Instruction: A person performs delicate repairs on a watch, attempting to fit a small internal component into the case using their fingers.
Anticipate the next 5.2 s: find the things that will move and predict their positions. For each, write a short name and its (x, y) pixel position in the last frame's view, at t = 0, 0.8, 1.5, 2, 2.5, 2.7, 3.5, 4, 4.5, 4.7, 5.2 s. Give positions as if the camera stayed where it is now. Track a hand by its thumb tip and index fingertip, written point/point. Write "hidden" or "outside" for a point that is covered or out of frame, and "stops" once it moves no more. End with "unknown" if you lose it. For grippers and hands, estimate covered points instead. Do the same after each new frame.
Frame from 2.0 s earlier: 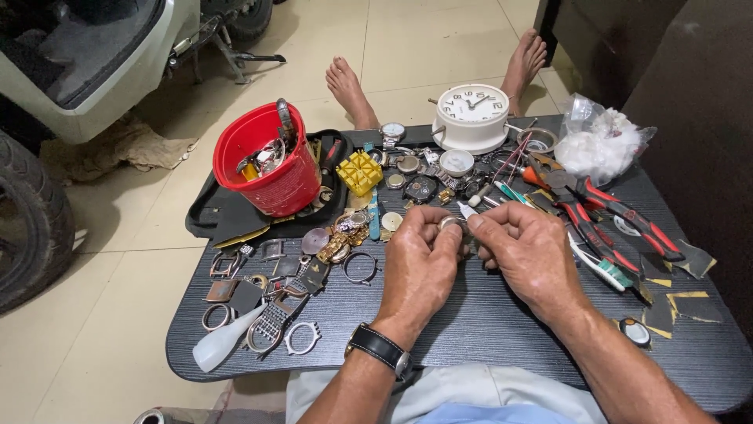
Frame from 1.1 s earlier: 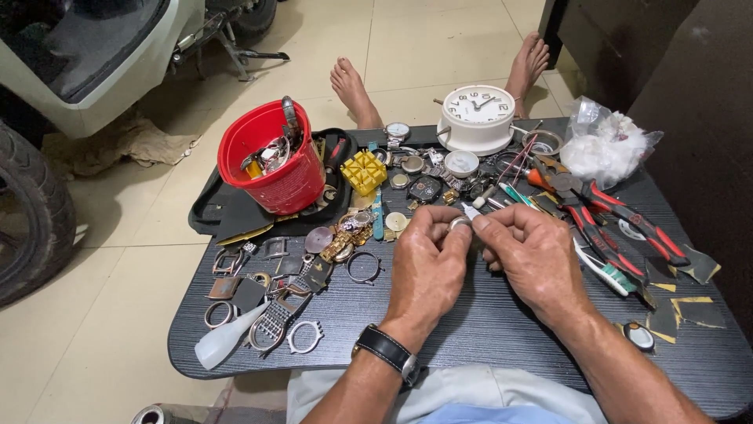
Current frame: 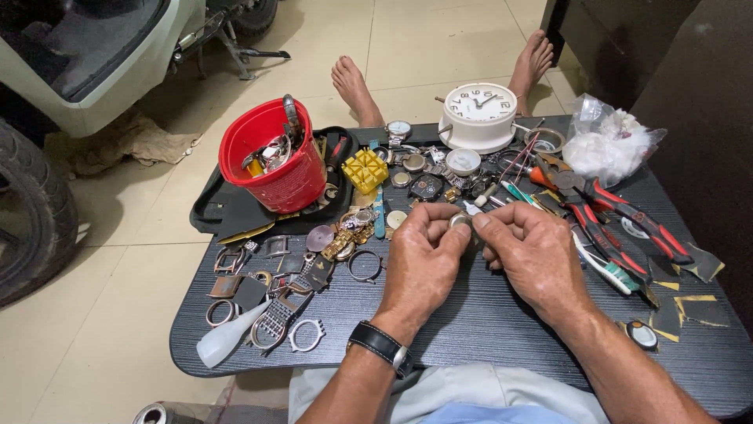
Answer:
small round silver watch case: (461, 221) (448, 218) (452, 219) (459, 222) (453, 219) (453, 219) (458, 226) (447, 219) (455, 222) (449, 218) (446, 218)
left hand: (461, 231)/(456, 214) (452, 227)/(442, 205) (455, 226)/(443, 207) (460, 232)/(453, 212) (454, 223)/(449, 203) (456, 223)/(453, 202) (461, 235)/(454, 210) (449, 227)/(445, 208) (455, 227)/(448, 207) (451, 225)/(445, 204) (445, 224)/(438, 205)

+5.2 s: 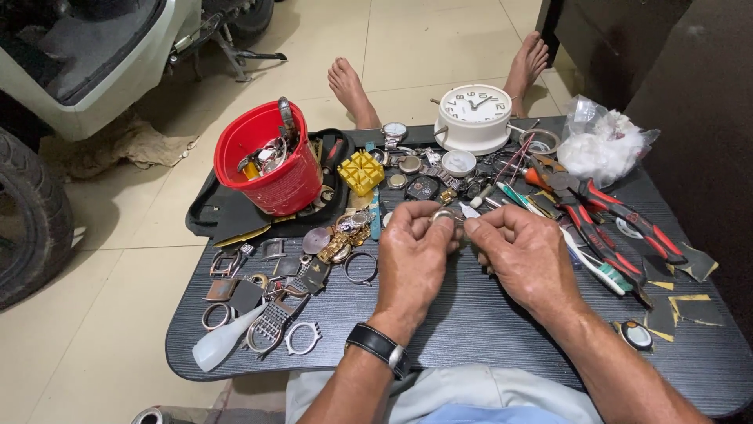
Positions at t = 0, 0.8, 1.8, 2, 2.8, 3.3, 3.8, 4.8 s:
left hand: (442, 225)/(436, 206) (448, 225)/(441, 207) (451, 226)/(444, 205) (448, 224)/(443, 205) (449, 229)/(439, 204) (457, 233)/(442, 204) (444, 221)/(435, 209) (449, 223)/(444, 210)

